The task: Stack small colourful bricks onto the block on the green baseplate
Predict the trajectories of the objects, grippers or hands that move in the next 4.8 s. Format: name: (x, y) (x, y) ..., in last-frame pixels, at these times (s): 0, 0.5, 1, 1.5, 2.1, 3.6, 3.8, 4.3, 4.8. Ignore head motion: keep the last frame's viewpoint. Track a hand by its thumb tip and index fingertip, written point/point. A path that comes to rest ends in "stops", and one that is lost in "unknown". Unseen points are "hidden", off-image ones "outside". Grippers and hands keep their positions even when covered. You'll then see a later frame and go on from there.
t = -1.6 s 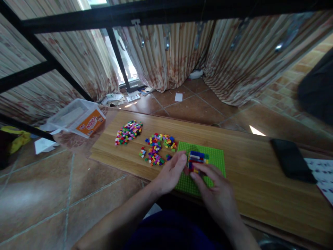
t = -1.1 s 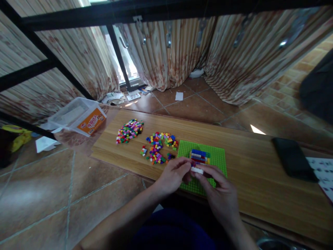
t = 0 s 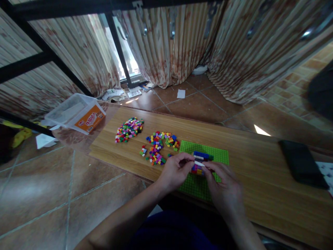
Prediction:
long white brick: (199, 164) (198, 160) (198, 160) (198, 159) (198, 159) hidden hidden (203, 158) (203, 158)
small blue brick: hidden hidden hidden hidden hidden hidden hidden (171, 143) (169, 164)
left hand: (194, 163)/(196, 162) (195, 158)/(195, 155) (194, 157)/(194, 155) (196, 157)/(194, 154) (196, 158)/(193, 154) (151, 156)/(149, 146) (152, 152)/(146, 142) (154, 152)/(152, 142) (168, 162)/(170, 168)
right hand: (204, 168)/(201, 165) (203, 163)/(201, 159) (205, 160)/(211, 152) (204, 158)/(209, 152) (203, 158)/(207, 152) (180, 140)/(177, 137) (176, 137)/(172, 136) (171, 144)/(168, 140) (170, 167)/(169, 153)

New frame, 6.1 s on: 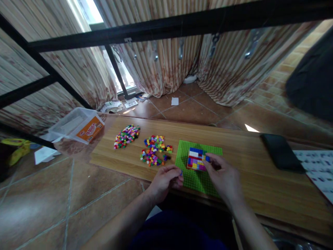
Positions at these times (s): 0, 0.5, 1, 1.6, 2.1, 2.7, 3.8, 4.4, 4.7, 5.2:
small blue brick: (207, 158) (201, 155) (202, 156) (201, 155) (200, 156) (201, 156) hidden (200, 154) stops
small blue brick: hidden hidden hidden hidden hidden hidden hidden (199, 178) (209, 162) (206, 158)
left hand: (183, 171)/(180, 175) (182, 171)/(179, 175) (181, 171)/(179, 177) (181, 172)/(179, 176) (181, 172)/(179, 176) (181, 172)/(179, 177) (183, 181)/(180, 184) (202, 178)/(200, 184) (192, 159)/(193, 159) (196, 151)/(199, 145)
right hand: (204, 160)/(204, 156) (200, 157)/(200, 153) (201, 157)/(200, 154) (201, 158)/(200, 156) (200, 158)/(201, 155) (201, 163)/(201, 156) (202, 159)/(198, 155) (199, 183)/(196, 177) (209, 166)/(207, 161) (205, 161)/(204, 157)

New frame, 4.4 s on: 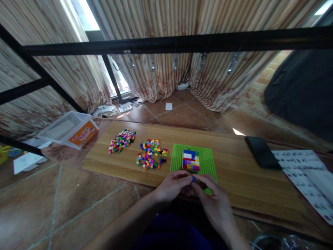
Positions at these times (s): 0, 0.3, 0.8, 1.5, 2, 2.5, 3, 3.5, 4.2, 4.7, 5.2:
small blue brick: (194, 178) (202, 163) (199, 159) (201, 160) (203, 165) (195, 165) (198, 176) (197, 157) (194, 157) stops
left hand: (196, 177)/(195, 184) (186, 161)/(187, 161) (190, 154)/(193, 148) (193, 155)/(196, 153) (191, 156)/(192, 150) (197, 163)/(200, 167) (200, 173)/(201, 180) (184, 151)/(186, 149) (190, 156)/(193, 150) (188, 153)/(192, 150) (187, 152)/(192, 150)
right hand: (193, 183)/(191, 177) (202, 167)/(200, 162) (199, 162)/(197, 159) (202, 163)/(201, 159) (203, 168)/(201, 162) (197, 172)/(195, 163) (199, 180)/(197, 172) (197, 158)/(197, 157) (196, 159)/(196, 155) (197, 157)/(200, 154) (196, 156)/(199, 153)

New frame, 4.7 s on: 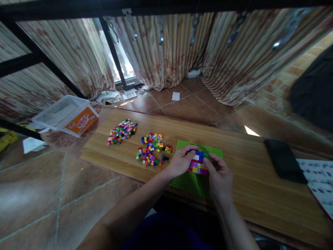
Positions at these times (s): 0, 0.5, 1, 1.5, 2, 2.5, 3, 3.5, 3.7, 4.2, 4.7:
small black brick: hidden hidden hidden (166, 159) (166, 159) (166, 159) (164, 160) (208, 169) (211, 162) (206, 158) (206, 158)
left hand: (194, 153)/(199, 150) (193, 152)/(199, 150) (193, 152)/(199, 150) (186, 158)/(188, 150) (192, 172)/(195, 162) (154, 175)/(158, 173) (153, 172)/(157, 169) (170, 169)/(174, 169) (179, 162)/(183, 160) (198, 152)/(203, 150) (203, 155)/(206, 154)
right hand: (205, 159)/(208, 155) (204, 158)/(207, 154) (203, 158)/(206, 154) (217, 168)/(211, 161) (213, 172)/(212, 164) (167, 167)/(164, 162) (164, 162)/(163, 162) (207, 173)/(208, 170) (213, 165)/(212, 163) (208, 160)/(205, 159) (206, 160)/(208, 157)

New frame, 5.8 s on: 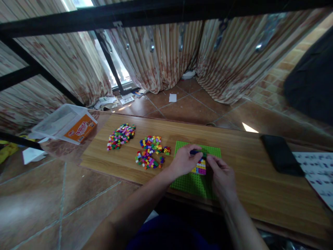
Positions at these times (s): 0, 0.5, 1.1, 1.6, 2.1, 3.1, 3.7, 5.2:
small black brick: hidden hidden hidden (174, 166) (190, 179) (204, 177) (193, 178) (157, 174)
left hand: (200, 153)/(203, 151) (156, 155)/(159, 153) (161, 154)/(165, 151) (174, 169)/(176, 167) (195, 184)/(193, 184) (206, 182)/(206, 182) (193, 183)/(192, 187) (160, 177)/(163, 179)

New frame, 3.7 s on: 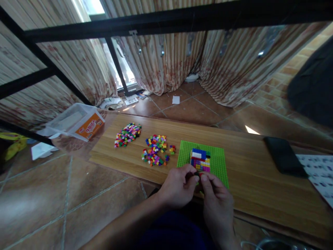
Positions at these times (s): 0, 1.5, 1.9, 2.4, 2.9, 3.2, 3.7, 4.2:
small black brick: (198, 174) (164, 169) (210, 165) (208, 157) (208, 158) (209, 157) (209, 158) (208, 160)
left hand: (198, 178)/(197, 182) (166, 172)/(169, 175) (186, 166)/(188, 159) (198, 156)/(197, 145) (202, 157)/(200, 146) (204, 156)/(201, 145) (206, 156)/(203, 147) (186, 158)/(184, 147)
right hand: (202, 176)/(197, 177) (169, 173)/(167, 169) (210, 169)/(209, 166) (209, 160)/(210, 159) (209, 160)/(211, 159) (214, 156)/(212, 157) (209, 156)/(210, 156) unknown

